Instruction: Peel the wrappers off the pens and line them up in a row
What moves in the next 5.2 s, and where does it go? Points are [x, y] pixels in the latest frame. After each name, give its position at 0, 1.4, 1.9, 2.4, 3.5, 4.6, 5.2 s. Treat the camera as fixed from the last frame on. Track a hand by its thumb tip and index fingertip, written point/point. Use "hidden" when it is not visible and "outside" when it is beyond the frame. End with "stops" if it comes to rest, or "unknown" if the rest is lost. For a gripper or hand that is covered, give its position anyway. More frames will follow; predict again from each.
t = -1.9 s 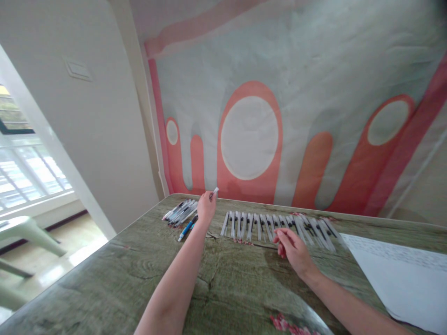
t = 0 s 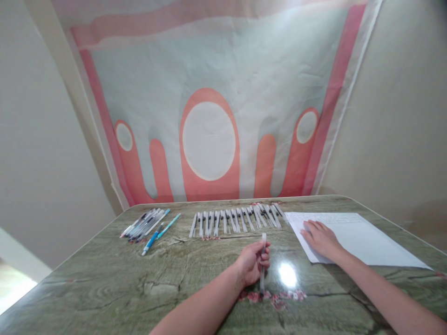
clear pen with black tip: [263, 263] [262, 266] [263, 271] [263, 271] [263, 275] stops
translucent pen cap: [264, 237] [270, 241] [271, 245] [272, 245] [280, 233] [293, 227] [291, 226]
left hand: [264, 242]/[268, 245] [269, 244]/[273, 250] [273, 247]/[278, 257] [275, 247]/[278, 259] [271, 247]/[272, 251] stops
right hand: [305, 231]/[305, 223] [275, 245]/[269, 251] [275, 245]/[266, 246] [274, 245]/[276, 258] [284, 231]/[276, 231] [295, 229]/[293, 224] [295, 230]/[293, 230]

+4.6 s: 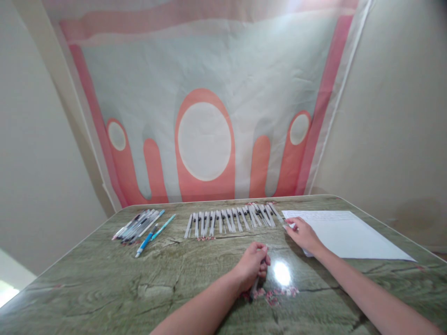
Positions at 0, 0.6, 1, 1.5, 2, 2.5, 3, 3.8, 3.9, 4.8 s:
left hand: [268, 246]/[265, 250] [269, 246]/[266, 250] [268, 247]/[265, 250] [267, 246]/[266, 250] [269, 247]/[267, 252] [269, 246]/[268, 254] [269, 245]/[269, 253] [270, 247]/[266, 252] [270, 247]/[266, 252] [260, 240]/[259, 244]
right hand: [288, 227]/[286, 222] [288, 228]/[287, 228] [287, 226]/[286, 224] [271, 244]/[268, 245] [270, 245]/[271, 249] [270, 244]/[271, 250] [270, 243]/[270, 249] [292, 227]/[290, 230] [290, 228]/[289, 230] [289, 227]/[287, 228]

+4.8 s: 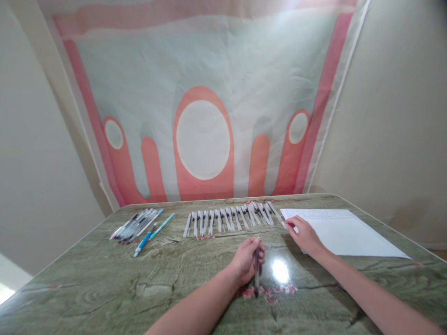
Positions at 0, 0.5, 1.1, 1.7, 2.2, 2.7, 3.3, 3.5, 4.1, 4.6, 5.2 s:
clear pen with black tip: [257, 269] [251, 242] [251, 233] stops
left hand: [259, 239]/[258, 243] [240, 227]/[243, 227] [248, 231]/[247, 228] [249, 231]/[248, 231] [248, 231]/[246, 233] stops
right hand: [287, 225]/[286, 227] [263, 256]/[269, 267] [271, 237]/[268, 249] [268, 241]/[268, 250] [267, 242]/[267, 247] [269, 238]/[267, 249] [266, 244]/[267, 246] [268, 239]/[267, 250] [266, 243]/[267, 246] stops

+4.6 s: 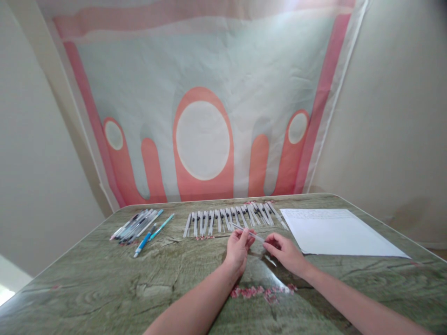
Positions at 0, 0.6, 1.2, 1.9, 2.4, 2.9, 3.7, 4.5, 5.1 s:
clear pen with black tip: [251, 234] [251, 234] [250, 234] [233, 230] [243, 232] [235, 230] [243, 233] [275, 241] [286, 241]
thin pen refill: hidden hidden hidden [257, 241] [263, 250] [280, 256] [291, 240] hidden hidden
left hand: [247, 231]/[245, 235] [247, 230]/[245, 235] [244, 229]/[242, 233] [232, 227]/[233, 230] [245, 229]/[244, 232] [234, 228]/[236, 232] [243, 229]/[244, 233] [278, 237]/[272, 228] [288, 235]/[278, 227]
right hand: [266, 245]/[267, 247] [267, 244]/[265, 247] [267, 247]/[268, 250] [274, 238]/[270, 240] [266, 252]/[268, 261] [283, 256]/[288, 262] [288, 239]/[298, 245] [282, 235]/[282, 235] [291, 227]/[290, 229]

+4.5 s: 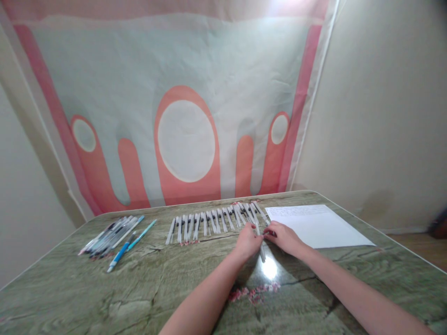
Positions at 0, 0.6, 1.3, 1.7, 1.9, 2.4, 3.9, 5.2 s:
clear pen with black tip: [260, 241] [271, 239] [272, 239] [274, 241] [271, 242] stops
white paper sheet: [314, 225] [314, 225] [314, 225] [314, 225] [314, 225] [316, 226] [305, 228] [311, 224]
left hand: [262, 237]/[257, 229] [272, 235]/[263, 227] [267, 236]/[266, 228] [267, 237]/[266, 230] [267, 236]/[266, 231] [265, 234]/[265, 229] [133, 246]/[129, 239] [246, 240]/[250, 244]
right hand: [266, 235]/[266, 235] [274, 226]/[274, 228] [277, 227]/[275, 227] [276, 230]/[276, 230] [277, 230]/[277, 232] [286, 224]/[285, 216] [286, 224]/[286, 218] [272, 221]/[270, 218]

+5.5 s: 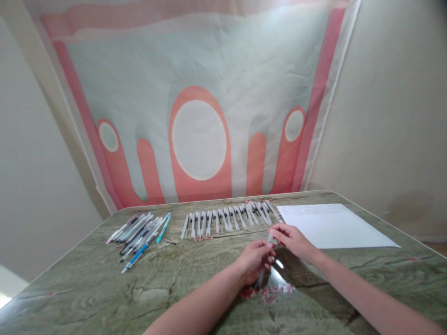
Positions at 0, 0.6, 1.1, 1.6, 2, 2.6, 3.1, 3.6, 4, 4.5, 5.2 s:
clear pen with black tip: [265, 262] [260, 263] [259, 265] [259, 271] [257, 267] stops
translucent pen cap: [271, 236] [267, 242] [268, 241] [273, 223] [277, 227] [273, 230] [275, 230] hidden hidden hidden hidden
left hand: [273, 245]/[274, 247] [268, 243]/[267, 250] [268, 242]/[269, 248] [262, 240]/[265, 245] [263, 241]/[262, 243] stops
right hand: [273, 232]/[270, 234] [269, 238]/[270, 248] [269, 237]/[270, 247] [279, 223]/[275, 224] [280, 225]/[277, 226] [273, 233]/[271, 231] [279, 232]/[273, 234] [275, 229]/[271, 229] [264, 235]/[262, 238] [264, 235]/[265, 241] [280, 227]/[280, 230]

